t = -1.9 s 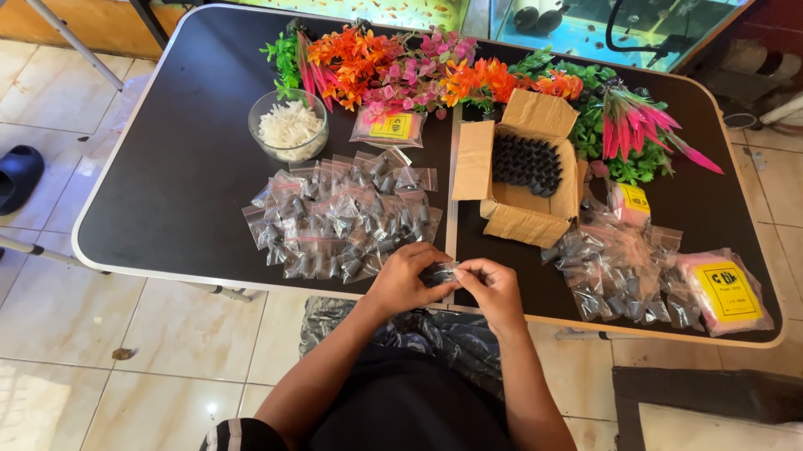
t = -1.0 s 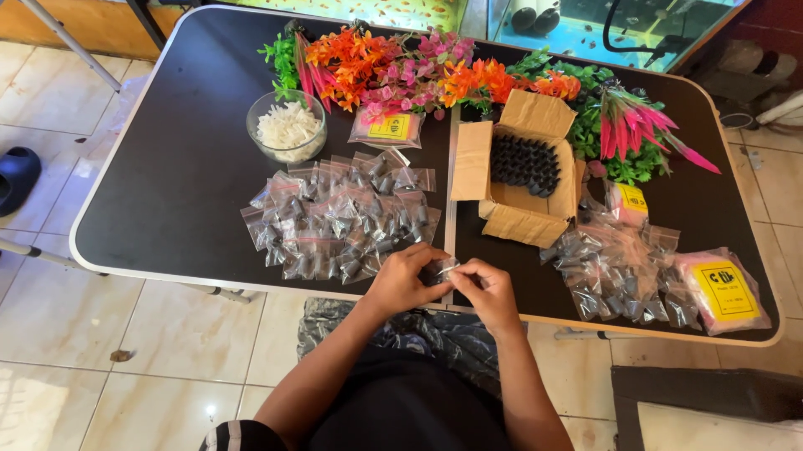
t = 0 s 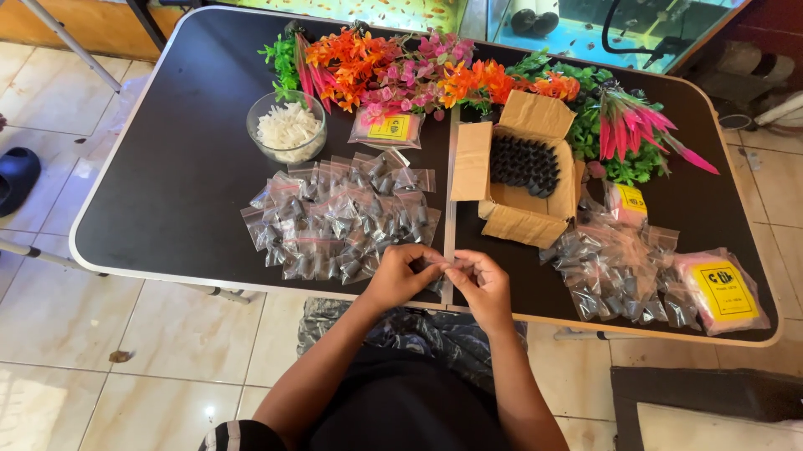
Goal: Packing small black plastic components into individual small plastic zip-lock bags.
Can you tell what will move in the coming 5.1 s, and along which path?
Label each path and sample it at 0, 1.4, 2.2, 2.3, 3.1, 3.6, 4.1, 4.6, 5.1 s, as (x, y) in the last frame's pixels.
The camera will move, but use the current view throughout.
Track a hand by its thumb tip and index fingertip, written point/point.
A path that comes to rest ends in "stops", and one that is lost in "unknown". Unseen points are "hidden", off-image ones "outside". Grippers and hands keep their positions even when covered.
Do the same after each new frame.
right hand: (449, 270)/(454, 254) (457, 264)/(455, 263) (443, 271)/(445, 269) stops

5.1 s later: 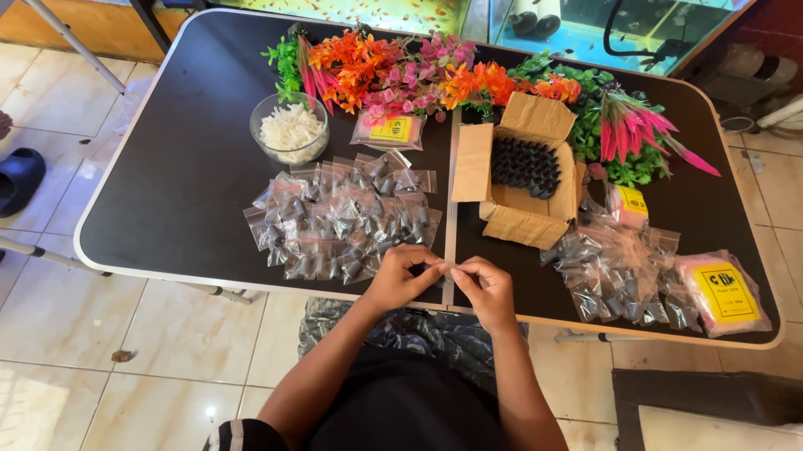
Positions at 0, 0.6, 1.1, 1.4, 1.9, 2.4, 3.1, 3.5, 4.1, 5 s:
small zip-lock bag with black cones: (447, 273) (449, 275) (447, 272) (378, 264) stops
left hand: (448, 267)/(447, 271) (452, 273)/(450, 266) (447, 267)/(446, 268) (380, 226)/(380, 226) (302, 208)/(290, 196) (381, 166)/(378, 168) (387, 154)/(385, 144) (395, 146)/(385, 143) (390, 148)/(396, 133) (391, 152)/(395, 151)

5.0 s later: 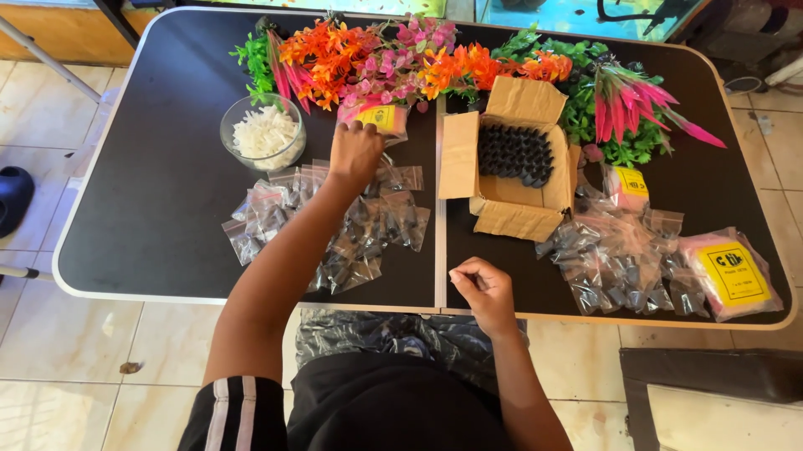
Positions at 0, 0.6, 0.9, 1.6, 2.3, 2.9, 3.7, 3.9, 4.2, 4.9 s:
small clear zip-lock bag: hidden (373, 153) (422, 239) (438, 274) (443, 265) (441, 265) (437, 263) (438, 262) (441, 257) (445, 259)
left hand: (373, 149)/(377, 147) (370, 151)/(373, 145) (406, 242)/(414, 244) (432, 265)/(427, 245) (443, 289)/(434, 289) (436, 282)/(434, 285) (436, 283)/(435, 282) (434, 282)/(433, 283) stops
right hand: (452, 273)/(451, 276) (451, 274)/(450, 273) (454, 273)/(463, 238) (448, 273)/(445, 273) (436, 282)/(447, 289) stops

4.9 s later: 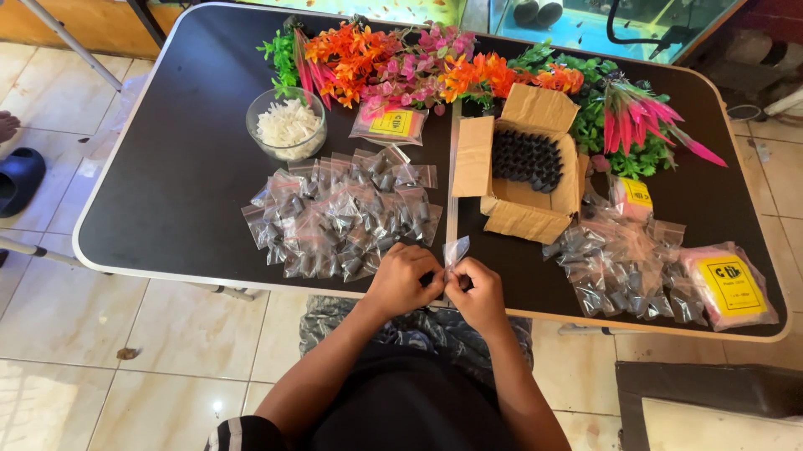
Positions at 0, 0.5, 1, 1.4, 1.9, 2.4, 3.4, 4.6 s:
small clear zip-lock bag: (455, 253) (453, 255) (447, 255) (440, 252) (445, 258) (451, 280) (446, 282) (447, 287)
left hand: (444, 274)/(438, 278) (441, 270)/(435, 275) (444, 273)/(444, 267) (440, 265)/(434, 269) (442, 269)/(442, 260) (450, 288)/(461, 263) (452, 285)/(449, 265) (461, 299)/(457, 269)

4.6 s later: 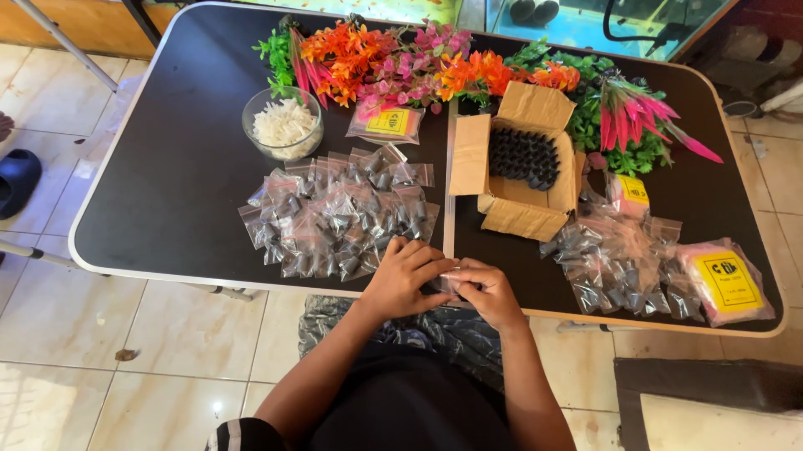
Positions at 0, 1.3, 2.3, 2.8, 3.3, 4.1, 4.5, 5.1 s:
small clear zip-lock bag: (444, 286) (444, 279) (446, 277) (443, 274) (438, 269) (437, 272) (433, 273) (439, 266)
small black plastic cone: hidden hidden hidden (529, 199) (458, 261) (439, 272) (432, 273) (430, 270)
left hand: (458, 297)/(455, 268) (461, 292)/(454, 264) (461, 291)/(455, 260) (458, 287)/(450, 257) (452, 279)/(445, 246) stops
right hand: (451, 284)/(442, 276) (482, 195)/(509, 199) (520, 194)/(515, 198) (526, 196)/(526, 193) (469, 254)/(468, 248) (449, 268)/(451, 261) (444, 274)/(443, 268) (452, 269)/(448, 267)

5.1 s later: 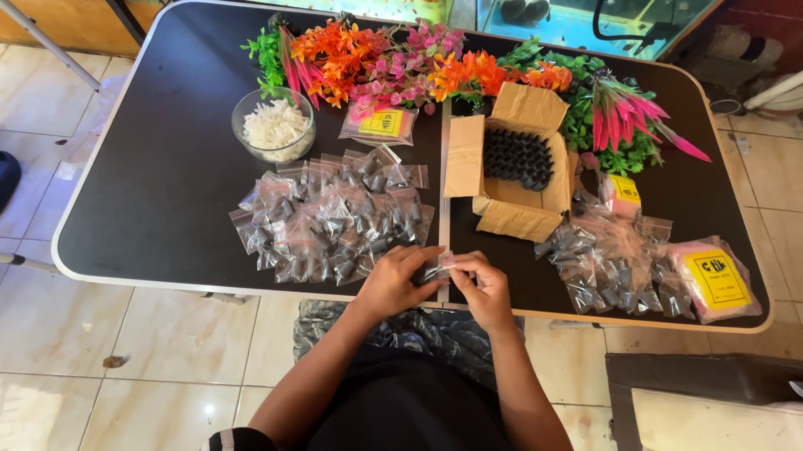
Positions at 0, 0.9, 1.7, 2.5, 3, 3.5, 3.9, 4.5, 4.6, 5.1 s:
left hand: (443, 283)/(446, 250) (438, 279)/(445, 244) (441, 273)/(445, 267) (439, 273)/(438, 277) (439, 274)/(440, 273) stops
right hand: (448, 270)/(445, 269) (454, 263)/(452, 262) (444, 273)/(453, 253) (437, 278)/(439, 271) (437, 282)/(440, 277) (438, 280)/(441, 277) (441, 278)/(444, 276) (442, 272)/(445, 275) (443, 271)/(443, 277) (440, 273)/(438, 279)

